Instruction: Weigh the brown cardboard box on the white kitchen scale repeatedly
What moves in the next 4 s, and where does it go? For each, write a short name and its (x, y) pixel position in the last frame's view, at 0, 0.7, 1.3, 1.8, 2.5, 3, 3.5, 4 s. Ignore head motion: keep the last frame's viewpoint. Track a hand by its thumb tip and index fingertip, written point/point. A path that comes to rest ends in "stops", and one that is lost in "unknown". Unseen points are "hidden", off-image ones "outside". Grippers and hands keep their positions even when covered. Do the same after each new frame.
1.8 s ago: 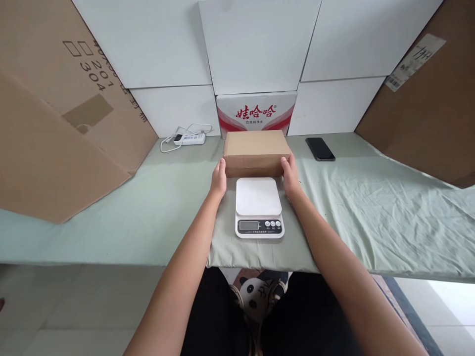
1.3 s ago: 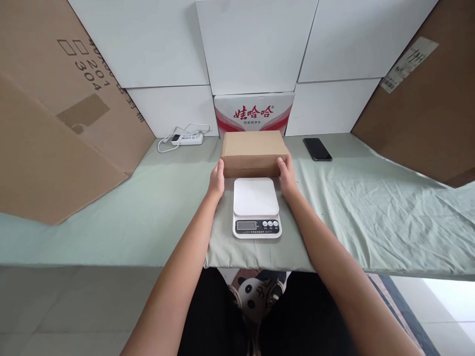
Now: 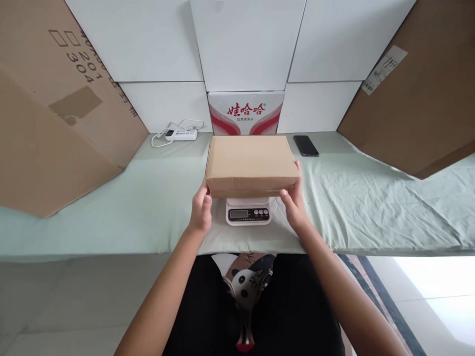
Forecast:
small brown cardboard box: (252, 166) (250, 171) (250, 171) (251, 170) (251, 170) (251, 170) (252, 169) (248, 130)
left hand: (206, 193)/(220, 174) (205, 195)/(219, 177) (201, 193)/(211, 172) (203, 194)/(211, 172) (203, 187)/(211, 172) (203, 189)/(215, 173) (204, 195)/(217, 176) (207, 144)/(215, 143)
right hand: (281, 189)/(293, 159) (280, 192)/(289, 164) (288, 189)/(300, 163) (292, 187)/(301, 164) (297, 177)/(299, 165) (304, 180)/(295, 171) (293, 185)/(281, 171) (276, 141)/(286, 122)

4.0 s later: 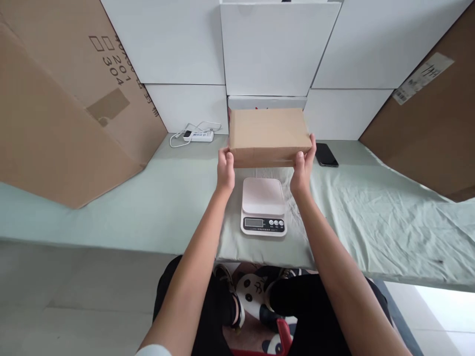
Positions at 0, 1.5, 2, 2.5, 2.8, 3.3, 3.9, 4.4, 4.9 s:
small brown cardboard box: (269, 138) (266, 155) (266, 155) (268, 151) (274, 171) (274, 180) stops
left hand: (229, 152)/(233, 149) (230, 155)/(235, 153) (233, 154)/(237, 156) (233, 158)/(236, 154) (228, 186)/(235, 172) (228, 199)/(233, 182) (227, 200)/(232, 183) (226, 200)/(230, 181) (227, 204)/(235, 183)
right hand: (300, 153)/(310, 133) (305, 161)/(303, 153) (293, 161)/(287, 155) (295, 160)/(292, 150) (308, 188)/(303, 171) (305, 202)/(306, 181) (303, 203)/(305, 181) (304, 204)/(308, 181) (309, 203)/(308, 179)

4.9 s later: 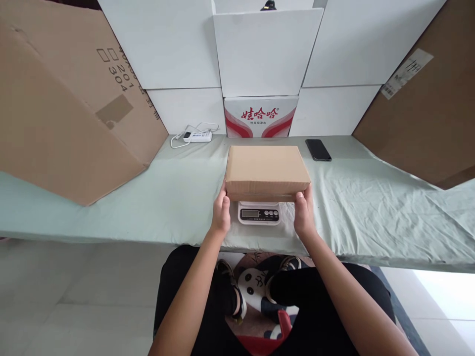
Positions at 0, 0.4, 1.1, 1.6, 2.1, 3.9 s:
small brown cardboard box: (267, 173) (267, 138) (261, 152) (261, 152) (262, 152) (267, 173)
left hand: (223, 195)/(231, 178) (226, 150)/(233, 148) (204, 149)/(205, 145) (224, 151)/(234, 149) (217, 164)/(226, 150) unknown
right hand: (297, 190)/(297, 171) (291, 153)/(303, 134) unknown

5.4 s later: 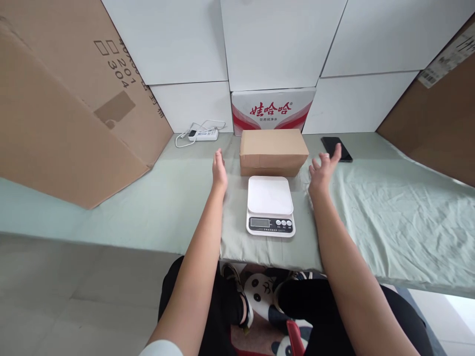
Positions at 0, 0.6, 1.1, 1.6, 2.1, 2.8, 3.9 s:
small brown cardboard box: (273, 152) (273, 152) (273, 152) (273, 152) (273, 152) (276, 173) (279, 177)

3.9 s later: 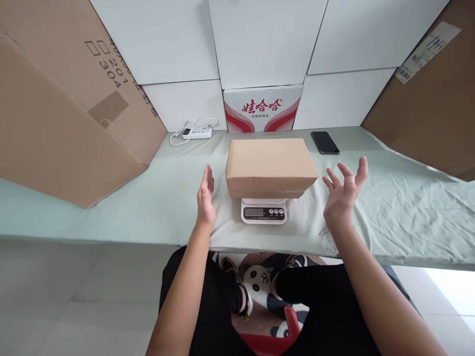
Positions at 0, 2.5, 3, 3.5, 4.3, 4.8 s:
small brown cardboard box: (270, 168) (270, 168) (263, 146) (262, 144) (267, 165) (268, 167)
left hand: (200, 186)/(209, 164) (223, 150)/(229, 146) (229, 150)/(238, 149) unknown
right hand: (347, 175)/(359, 155) (301, 147)/(301, 140) (290, 150)/(293, 138) (289, 153)/(295, 131) (297, 183)/(307, 157) (300, 186)/(309, 160)

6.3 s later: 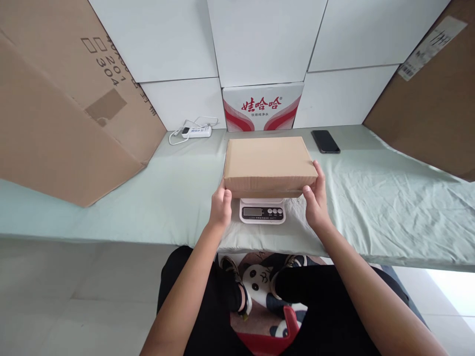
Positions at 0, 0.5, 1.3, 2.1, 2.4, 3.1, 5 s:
small brown cardboard box: (269, 167) (269, 167) (269, 130) (264, 147) (265, 146) (271, 168) (265, 146)
left hand: (228, 188)/(237, 175) (224, 187)/(234, 172) (228, 141)/(235, 137) unknown

